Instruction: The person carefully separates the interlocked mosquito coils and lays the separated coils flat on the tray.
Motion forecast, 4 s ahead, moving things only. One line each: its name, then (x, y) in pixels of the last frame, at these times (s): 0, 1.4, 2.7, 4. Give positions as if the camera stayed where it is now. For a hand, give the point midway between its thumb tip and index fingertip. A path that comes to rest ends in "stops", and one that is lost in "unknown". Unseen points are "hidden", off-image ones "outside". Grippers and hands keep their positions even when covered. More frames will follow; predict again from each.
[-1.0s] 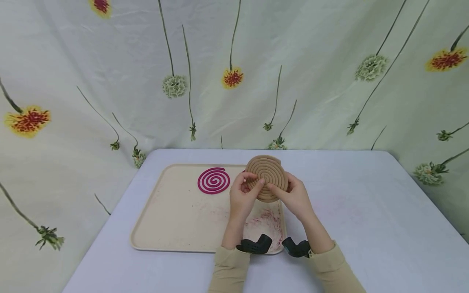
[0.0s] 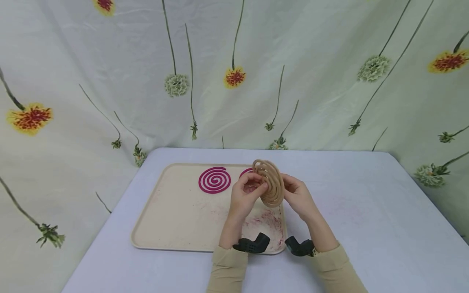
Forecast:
tan spiral mosquito coil: (266, 182) (252, 175) (261, 196) (260, 173)
tan spiral mosquito coil: (271, 183) (278, 181) (287, 190) (279, 171)
left hand: (255, 181) (238, 170) (245, 194) (246, 173)
right hand: (263, 180) (275, 175) (284, 179) (281, 168)

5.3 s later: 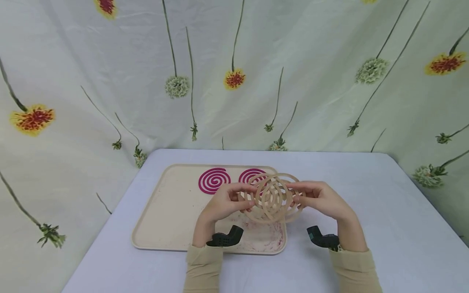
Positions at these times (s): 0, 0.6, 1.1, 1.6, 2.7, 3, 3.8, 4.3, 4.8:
tan spiral mosquito coil: (262, 199) (268, 180) (267, 178) (258, 195) (265, 169) (263, 183) (256, 201) (259, 185) (265, 175)
tan spiral mosquito coil: (282, 198) (278, 178) (277, 176) (278, 195) (277, 167) (274, 179) (285, 200) (280, 182) (282, 173)
left hand: (246, 196) (244, 181) (244, 180) (237, 191) (244, 175) (242, 184) (240, 194) (239, 182) (244, 175)
right hand: (282, 191) (278, 175) (277, 173) (277, 185) (278, 170) (276, 179) (285, 193) (281, 181) (282, 173)

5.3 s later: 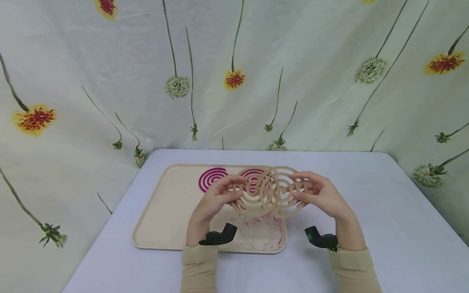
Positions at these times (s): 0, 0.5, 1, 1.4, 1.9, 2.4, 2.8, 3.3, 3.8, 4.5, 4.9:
tan spiral mosquito coil: (254, 193) (251, 199) (252, 187) (251, 184) (251, 169) (256, 164) (253, 186) (252, 168) (248, 160) (255, 183) (254, 168)
tan spiral mosquito coil: (283, 192) (284, 198) (280, 187) (278, 184) (279, 168) (283, 164) (281, 188) (280, 170) (279, 164) (283, 201) (281, 185)
left hand: (235, 187) (234, 192) (234, 179) (232, 175) (231, 165) (237, 167) (236, 184) (235, 170) (235, 171) (241, 182) (240, 169)
right hand: (282, 187) (284, 191) (279, 183) (278, 179) (280, 169) (281, 171) (282, 185) (281, 171) (278, 172) (279, 195) (277, 180)

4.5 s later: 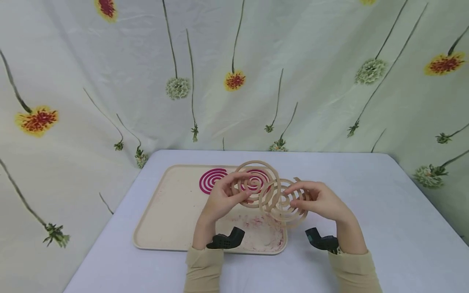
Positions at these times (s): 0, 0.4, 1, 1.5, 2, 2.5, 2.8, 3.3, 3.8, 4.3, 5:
tan spiral mosquito coil: (256, 184) (255, 170) (257, 158) (260, 192) (249, 166) (249, 168) (256, 173) (248, 166) (250, 168) (258, 203) (254, 162)
tan spiral mosquito coil: (284, 203) (281, 187) (280, 167) (286, 204) (284, 176) (280, 184) (286, 193) (282, 169) (279, 167) (285, 213) (286, 162)
left hand: (241, 184) (240, 171) (242, 166) (241, 194) (232, 177) (232, 175) (237, 178) (231, 175) (232, 175) (245, 196) (238, 164)
right hand: (279, 196) (277, 182) (280, 169) (278, 197) (280, 175) (280, 184) (282, 190) (279, 168) (278, 171) (283, 201) (288, 164)

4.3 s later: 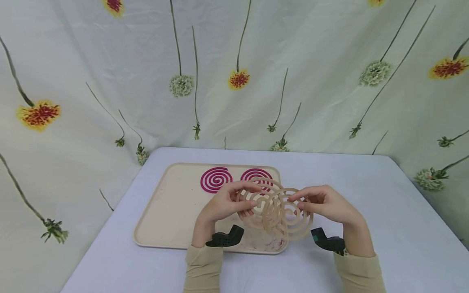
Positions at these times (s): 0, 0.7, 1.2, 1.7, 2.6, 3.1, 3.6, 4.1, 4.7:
tan spiral mosquito coil: (261, 203) (258, 161) (259, 163) (250, 174) (225, 182) (221, 190) (218, 200) (211, 208) hidden
tan spiral mosquito coil: (288, 213) (290, 162) (305, 158) (289, 171) (267, 192) (264, 191) (260, 200) (259, 211) hidden
left hand: (248, 196) (241, 163) (242, 166) (233, 175) (209, 184) (201, 184) (200, 190) (198, 196) unknown
right hand: (286, 201) (292, 164) (313, 160) (295, 167) (274, 185) (274, 186) (267, 193) (263, 201) unknown

